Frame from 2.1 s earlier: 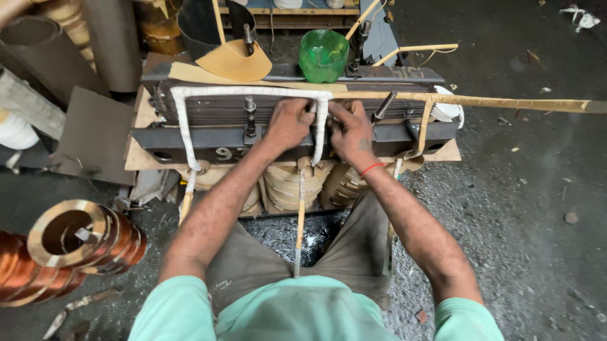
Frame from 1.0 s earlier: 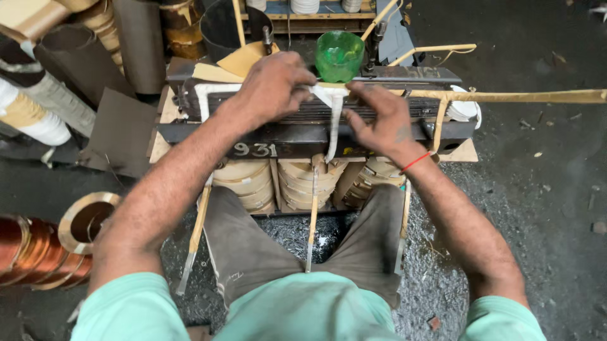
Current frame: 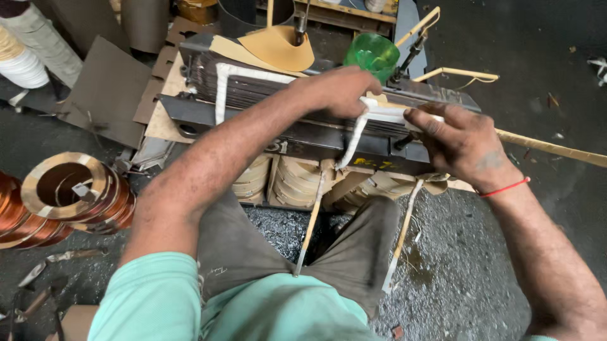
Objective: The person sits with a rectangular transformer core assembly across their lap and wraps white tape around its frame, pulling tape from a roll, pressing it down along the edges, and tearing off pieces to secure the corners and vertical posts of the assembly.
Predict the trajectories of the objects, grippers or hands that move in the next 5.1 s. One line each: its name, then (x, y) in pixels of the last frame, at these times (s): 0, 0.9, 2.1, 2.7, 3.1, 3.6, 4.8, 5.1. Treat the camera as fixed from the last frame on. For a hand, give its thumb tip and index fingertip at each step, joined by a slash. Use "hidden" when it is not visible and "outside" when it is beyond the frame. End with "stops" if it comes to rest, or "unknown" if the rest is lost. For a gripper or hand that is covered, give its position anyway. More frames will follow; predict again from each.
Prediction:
white tape roll: (432, 121) (376, 124) (339, 114) (329, 135) (381, 82) (356, 95) (391, 150) (384, 138)
left hand: (361, 110)/(379, 89) (350, 134)/(351, 126) (338, 128)/(341, 111) (338, 131)/(343, 113) (380, 87)/(378, 75) (374, 88)/(363, 73) (360, 140)/(361, 149) (383, 149)/(378, 132)
right hand: (424, 138)/(408, 111) (371, 141)/(368, 115) (353, 141)/(348, 112) (349, 138)/(339, 118) (353, 142)/(340, 121) (371, 124)/(362, 115) (388, 143)/(390, 133) (377, 72)/(386, 55)

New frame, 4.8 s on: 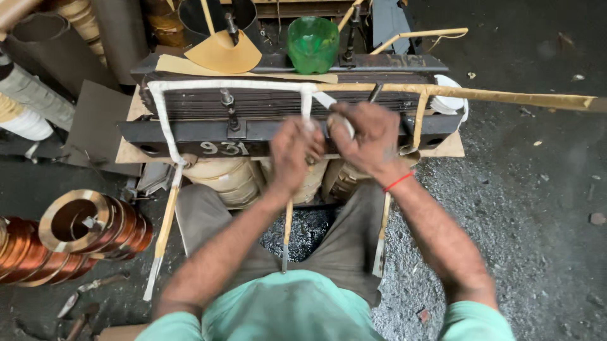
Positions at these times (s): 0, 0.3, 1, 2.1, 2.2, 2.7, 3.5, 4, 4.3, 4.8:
white tape roll: (341, 128) (338, 117) (331, 97) (327, 106) (328, 104) (333, 108) (323, 102) (344, 141) (344, 130) (344, 113)
left hand: (308, 124)/(316, 133) (344, 128)/(341, 113) (355, 122)/(333, 108) (340, 112)/(320, 107) (338, 110)/(319, 104) (342, 112)/(329, 101) (352, 71)/(321, 83) (332, 48)/(317, 65) (297, 92)/(308, 83) (357, 121)/(338, 103)
right hand: (336, 122)/(337, 111) (321, 53)/(327, 34) (315, 77)/(334, 81) (287, 85)/(310, 87) (287, 82)/(315, 95) (358, 102)/(344, 90) (310, 102)/(361, 79) (339, 133)/(342, 120) (351, 76)/(353, 78) (336, 77)/(347, 62)

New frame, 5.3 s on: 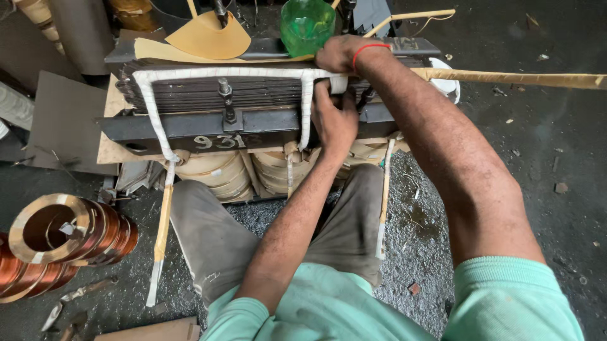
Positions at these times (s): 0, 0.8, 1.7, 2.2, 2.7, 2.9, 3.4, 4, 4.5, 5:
white tape roll: (338, 84) (340, 143) (359, 155) hidden hidden hidden (361, 85) (349, 102) (352, 97) (357, 143)
left hand: (350, 93)/(336, 83) (353, 151)/(331, 145) (337, 179)/(328, 163) (346, 119)/(331, 99) (352, 99)/(332, 68) (355, 83)/(351, 72) (363, 95)/(347, 84) (357, 95)/(341, 104) (354, 94)/(337, 107) (337, 71)/(336, 59)
right hand: (324, 55)/(334, 62) (328, 128)/(360, 90) (351, 153)/(357, 129) unknown

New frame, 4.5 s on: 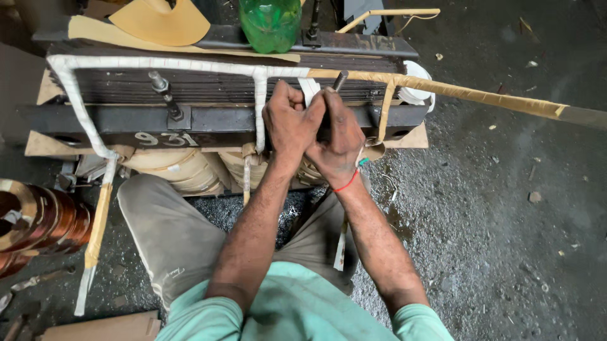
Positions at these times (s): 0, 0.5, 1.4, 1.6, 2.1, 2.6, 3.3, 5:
white tape roll: (314, 99) (318, 149) (348, 40) (331, 67) (322, 89) (316, 85) (322, 101) (357, 65)
left hand: (319, 95)/(299, 108) (300, 68)/(299, 55) (313, 131)/(301, 97) (315, 120)/(287, 86) (324, 96)/(304, 81) (323, 88)/(314, 70) (333, 105)/(323, 108) (321, 123)/(311, 91)
right hand: (305, 121)/(334, 90) (322, 135)/(322, 113) (342, 18)/(351, 26) (318, 48)/(330, 51) (308, 78)/(313, 74) (302, 69)/(304, 72) (327, 127)/(338, 103) (340, 37)/(349, 38)

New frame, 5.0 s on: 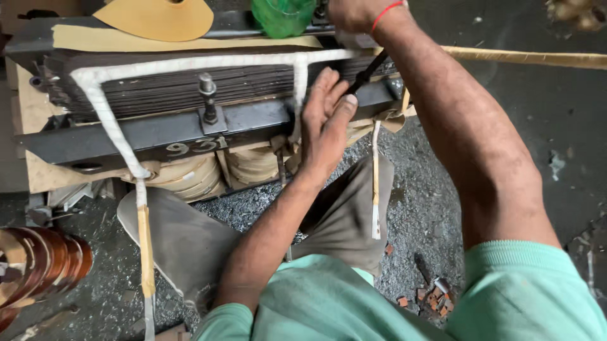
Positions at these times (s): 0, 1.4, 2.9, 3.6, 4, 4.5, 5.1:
white tape roll: (355, 38) (345, 84) (358, 4) (351, 46) (347, 71) (354, 77) (379, 122)
left hand: (347, 101)/(328, 70) (355, 94)/(330, 83) (349, 49)/(333, 25) (344, 51)/outside (344, 48)/(351, 44) (342, 49)/(343, 62) (349, 49)/(357, 51)
right hand: (337, 10)/(343, 10) (342, 92)/(382, 43) outside (334, 25)/(340, 24) (374, 96)/(386, 76) (337, 97)/(380, 56) (375, 130)/(373, 90)

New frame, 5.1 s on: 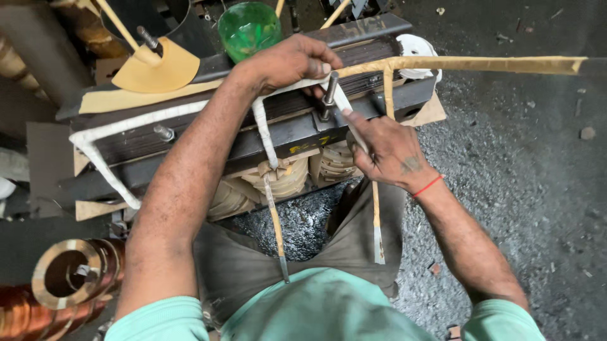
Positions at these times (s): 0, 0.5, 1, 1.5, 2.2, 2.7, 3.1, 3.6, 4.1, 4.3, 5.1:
white tape roll: (360, 141) (380, 157) (401, 71) outside (340, 8) (340, 52) (334, 75) (359, 122) (371, 139) (371, 86) (340, 49)
left hand: (327, 69)/(338, 69) (334, 65)/(344, 64) (342, 65)/(350, 70) (344, 59)/(350, 66) (338, 44)/(335, 2) (342, 70)/(345, 47) (330, 69)/(329, 69) (332, 42)/(323, 56) (334, 63)/(331, 59) (329, 55)/(329, 63) (327, 68)/(347, 40)
right hand: (359, 148)/(347, 110) (378, 160)/(379, 127) (405, 56)/(405, 45) outside (330, 1)/outside (356, 42)/(367, 20) (331, 93)/(373, 55) (354, 126)/(358, 99) (370, 132)/(365, 111) (379, 72)/(370, 65) (338, 43)/outside

